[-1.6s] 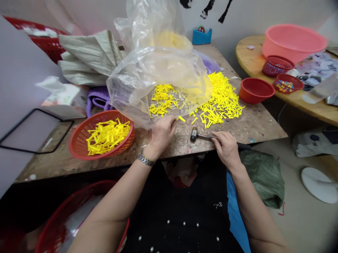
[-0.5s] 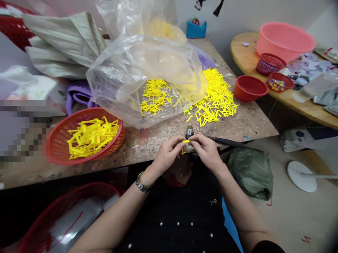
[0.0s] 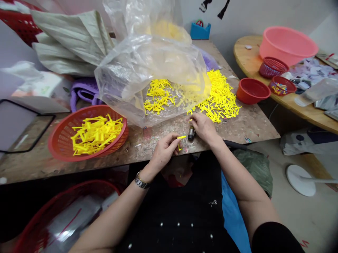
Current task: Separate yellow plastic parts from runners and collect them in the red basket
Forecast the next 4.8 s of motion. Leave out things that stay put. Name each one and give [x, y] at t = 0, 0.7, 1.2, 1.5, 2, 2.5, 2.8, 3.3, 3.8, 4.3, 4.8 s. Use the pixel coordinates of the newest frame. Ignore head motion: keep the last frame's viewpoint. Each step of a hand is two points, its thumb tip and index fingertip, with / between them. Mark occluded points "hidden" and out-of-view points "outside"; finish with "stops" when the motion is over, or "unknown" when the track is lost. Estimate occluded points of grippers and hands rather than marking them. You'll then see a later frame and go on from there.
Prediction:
yellow plastic part with tube end: [180, 141] [176, 137] [182, 140] [185, 145] [187, 146] [189, 147] [190, 147] [189, 145] [189, 146] [190, 148] [190, 150]
thin yellow plastic part: [191, 119] [192, 124] [190, 144] [191, 148] [192, 150] [192, 149] [194, 148] [195, 143] [195, 146] [196, 147] [195, 148]
left hand: [181, 139]/[182, 140] [178, 136]/[177, 137] [183, 140]/[183, 138] [188, 145]/[188, 144] [190, 147]/[190, 147] [192, 148]/[191, 149] [192, 148]/[191, 147] [191, 147]/[190, 147] [190, 147]/[191, 148] [191, 148]/[192, 150] [190, 151]/[192, 153]
right hand: [192, 120]/[189, 121] [193, 125]/[195, 128] [192, 146]/[194, 147] [192, 150]/[193, 149] [195, 150]/[193, 151] [193, 151]/[190, 153] [196, 150]/[190, 147] [199, 149]/[193, 142] [198, 150]/[192, 142] [199, 151]/[192, 143] [199, 155]/[191, 146]

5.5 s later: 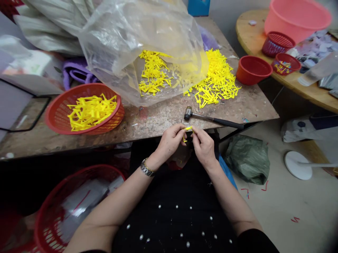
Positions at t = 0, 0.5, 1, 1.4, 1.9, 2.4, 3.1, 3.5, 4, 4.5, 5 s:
small hammer with black handle: [214, 120] [214, 120] [214, 120] [214, 120] [214, 120] [214, 120] [214, 120] [214, 120] [212, 120] [211, 119] [206, 122]
yellow plastic part with tube end: [187, 130] [188, 133] [189, 135] [188, 137] [187, 138] [187, 139] [188, 139] [190, 135] [176, 117] [176, 110] [176, 111]
thin yellow plastic part: [192, 129] [193, 133] [192, 134] [191, 136] [191, 137] [190, 139] [194, 139] [196, 137] [179, 122] [176, 115] [176, 115]
left hand: [186, 131]/[188, 133] [187, 133]/[189, 135] [187, 136]/[190, 137] [186, 138]/[189, 141] [186, 140]/[189, 141] [185, 140]/[188, 143] [189, 141]/[192, 137] [188, 141]/[189, 142] [171, 120]/[173, 123] [171, 112]/[172, 115] [173, 113]/[174, 114]
right hand: [195, 134]/[188, 127] [195, 137]/[188, 128] [195, 140]/[188, 131] [194, 143]/[188, 134] [193, 143]/[187, 135] [194, 145]/[187, 136] [195, 144]/[192, 135] [193, 142]/[192, 136] [213, 126]/[209, 120] [214, 122]/[213, 120] [206, 127]/[202, 122]

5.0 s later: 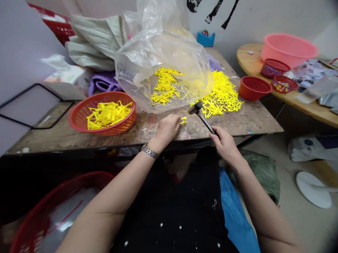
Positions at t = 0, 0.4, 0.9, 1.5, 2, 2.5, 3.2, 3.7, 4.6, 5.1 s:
small hammer with black handle: [211, 131] [206, 132] [209, 128] [211, 128] [205, 129] [204, 128] [207, 121] [212, 128] stops
left hand: [180, 121]/[181, 122] [180, 121]/[181, 122] [180, 121]/[180, 123] [180, 118]/[180, 122] [180, 117]/[180, 121] [179, 117]/[179, 121] [179, 117]/[179, 121] [178, 117]/[179, 121] [107, 102]/[110, 99] [159, 103]/[161, 103]
right hand: [211, 134]/[208, 130] [207, 136]/[202, 128] [210, 133]/[207, 122] [213, 133]/[209, 123] [207, 133]/[204, 124] [207, 130]/[204, 120] [210, 128]/[207, 116] [214, 132]/[211, 123] [215, 130]/[212, 126] [214, 130]/[213, 126]

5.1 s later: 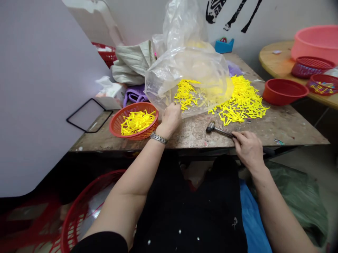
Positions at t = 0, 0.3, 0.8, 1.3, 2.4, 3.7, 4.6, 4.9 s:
yellow plastic part with tube end: hidden hidden hidden [209, 130] [206, 145] [208, 147] [216, 154] [219, 156]
thin yellow plastic part: hidden hidden hidden hidden hidden [253, 118] [222, 148] [222, 145]
left hand: [179, 111]/[180, 111] [177, 110]/[179, 110] [178, 107]/[180, 107] [200, 133]/[201, 136] [208, 145]/[208, 143] [212, 147]/[210, 146] [219, 155]/[218, 154] [222, 157]/[220, 158]
right hand: [234, 138]/[232, 133] [234, 138]/[232, 134] [235, 138]/[232, 134] [225, 138]/[223, 130] [242, 124]/[237, 124] [255, 120]/[248, 119] [228, 145]/[222, 148] [225, 146]/[224, 142]

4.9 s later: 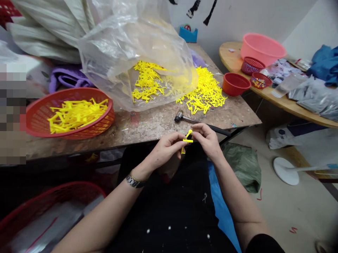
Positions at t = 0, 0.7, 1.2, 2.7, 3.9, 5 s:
yellow plastic part with tube end: [186, 143] [186, 141] [184, 140] [186, 141] [187, 137] [170, 117]
thin yellow plastic part: [189, 133] [197, 135] [191, 139] [190, 141] [193, 140] [170, 121]
left hand: [189, 143]/[188, 145] [188, 142]/[188, 141] [185, 141]/[186, 138] [184, 143]/[186, 144] [186, 143]/[187, 144] [165, 119]/[166, 122]
right hand: [191, 133]/[190, 130] [194, 136]/[193, 136] [192, 141]/[187, 138] [192, 143]/[186, 140] [192, 143]/[192, 136] [203, 127]/[200, 125]

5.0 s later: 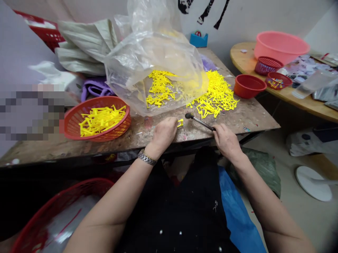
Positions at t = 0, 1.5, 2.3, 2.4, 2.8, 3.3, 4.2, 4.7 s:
small hammer with black handle: [211, 129] [205, 132] [212, 129] stops
yellow plastic part with tube end: [180, 121] [180, 121] [179, 121] [179, 122] [151, 113] hidden hidden hidden
thin yellow plastic part: [180, 125] [180, 125] [180, 125] [179, 125] [153, 115] hidden hidden hidden
left hand: [176, 123]/[176, 126] [175, 124]/[177, 126] [175, 124]/[177, 124] [175, 124]/[177, 125] [146, 118]/[150, 119] [116, 110]/[120, 106] [156, 104]/[160, 106] [170, 113]/[172, 116]
right hand: [214, 132]/[211, 129] [208, 135]/[203, 126] [214, 133]/[211, 125] [213, 132]/[212, 125] [214, 131]/[211, 126] [213, 131]/[211, 126] [213, 131]/[211, 126] [212, 129]/[210, 122]

